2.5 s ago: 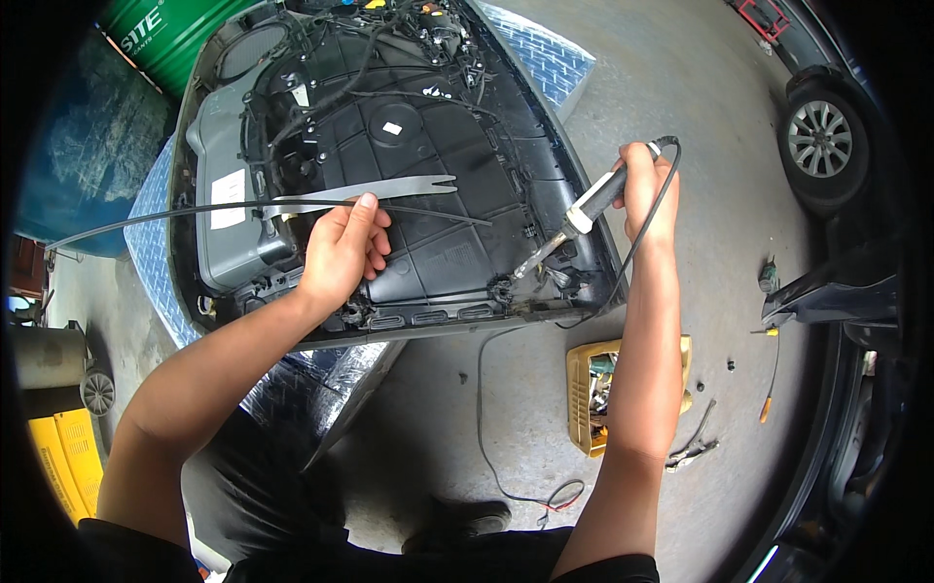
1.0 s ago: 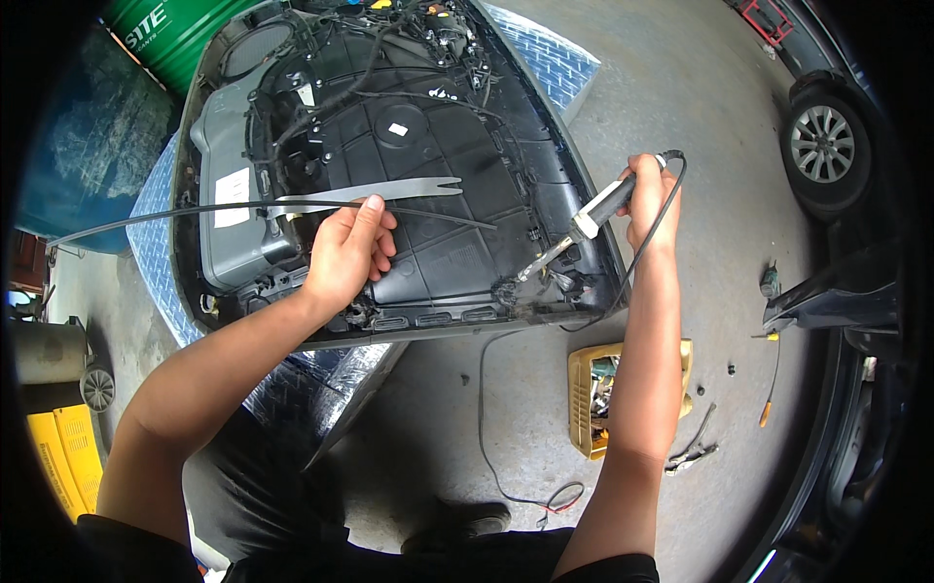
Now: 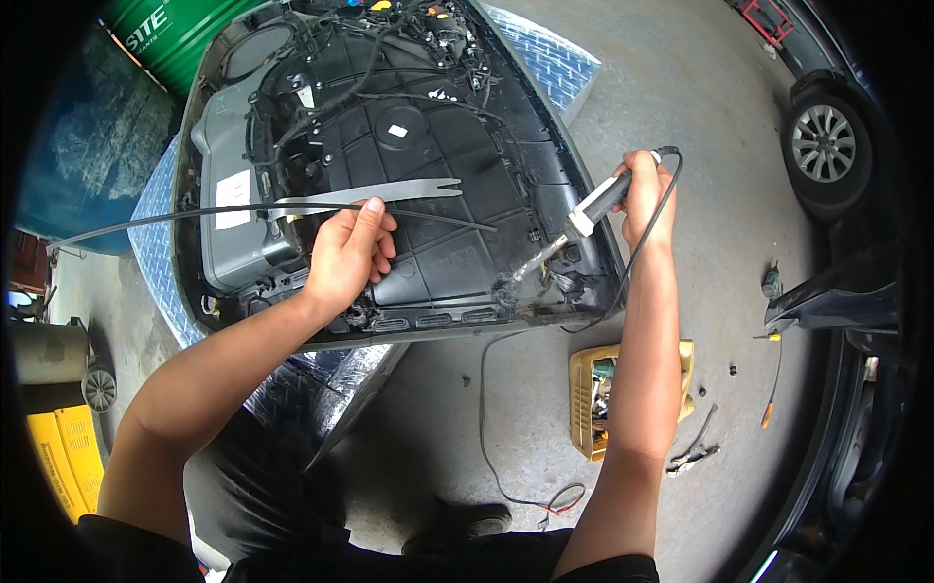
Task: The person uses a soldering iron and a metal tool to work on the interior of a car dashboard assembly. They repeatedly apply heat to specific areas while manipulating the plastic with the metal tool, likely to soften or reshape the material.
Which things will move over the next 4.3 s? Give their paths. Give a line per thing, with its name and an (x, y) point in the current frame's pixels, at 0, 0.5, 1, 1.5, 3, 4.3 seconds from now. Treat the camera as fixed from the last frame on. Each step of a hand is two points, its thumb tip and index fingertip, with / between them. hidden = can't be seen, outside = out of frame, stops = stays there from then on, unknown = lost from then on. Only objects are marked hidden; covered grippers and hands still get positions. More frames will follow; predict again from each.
black and white soldering iron: (590, 213) (606, 208) (627, 220) (621, 219) (591, 230) (596, 243)
thin black plastic welding rod: (273, 206) (291, 200) (289, 215) (260, 221) hidden (259, 222)
left hand: (376, 199)/(391, 233) (366, 197)/(387, 230) (310, 202)/(339, 227) (294, 201)/(323, 224) unknown
right hand: (630, 153)/(617, 169) (656, 158)/(639, 174) (679, 186)/(656, 194) (665, 186)/(642, 193) (635, 197)/(614, 208) (640, 210)/(625, 232)

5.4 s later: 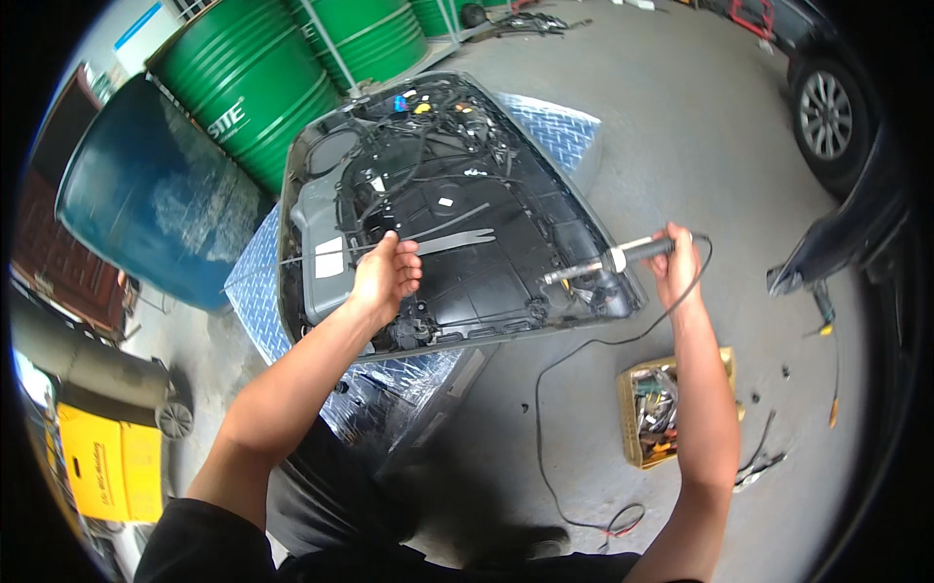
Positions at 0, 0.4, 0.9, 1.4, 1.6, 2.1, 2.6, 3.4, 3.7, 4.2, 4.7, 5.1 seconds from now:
black and white soldering iron: (619, 258) (624, 270) (587, 301) (588, 293) (577, 301) (563, 309) (563, 311) (561, 313) (561, 314) (563, 311) (557, 309) (554, 308)
thin black plastic welding rod: (382, 243) (385, 254) (375, 260) (389, 266) (381, 264) stops
black plastic car door panel: (438, 222) (438, 222) (409, 244) stops
left hand: (392, 235)/(415, 249) (408, 244)/(429, 263) (400, 252)/(421, 272) (405, 261)/(421, 284) (404, 260)/(419, 285) (470, 383)/(459, 383) (468, 503)/(463, 499) stops
right hand: (672, 223)/(655, 237) (674, 238)/(660, 255) (647, 253)/(627, 270) (642, 251)/(627, 261) (623, 264)/(613, 274) (605, 269)/(596, 284) (604, 271)/(593, 284) (601, 274)/(592, 287) (602, 275)/(592, 289) (605, 271)/(594, 285) (596, 270)/(587, 282) (592, 269)/(582, 280)

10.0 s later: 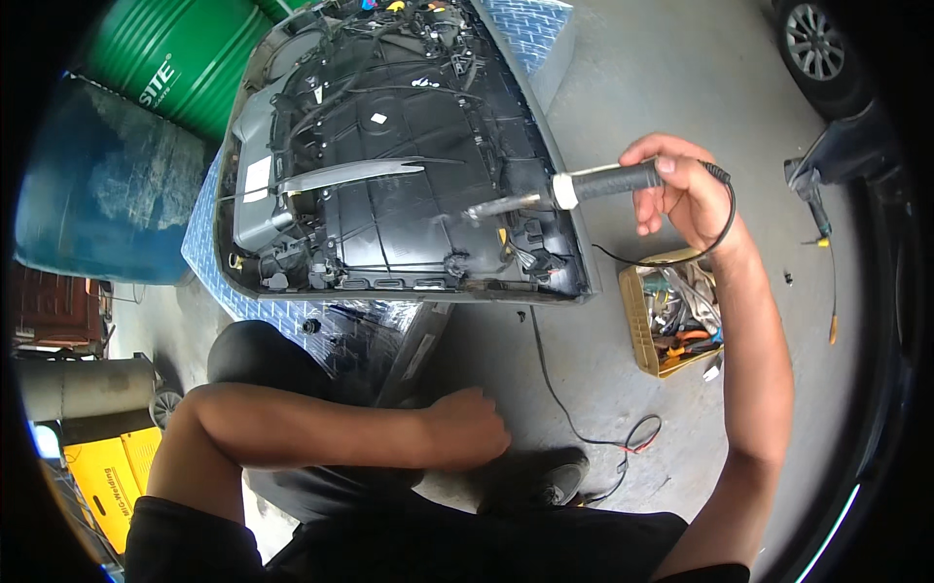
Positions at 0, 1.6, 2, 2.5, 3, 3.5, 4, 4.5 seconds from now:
black and white soldering iron: (584, 185) (562, 227) (568, 215) (556, 227) (551, 236) stops
right hand: (660, 157)/(623, 167) (627, 202)/(602, 207) (635, 200)/(607, 195) (638, 229)/(601, 209) (629, 241)/(590, 223) stops

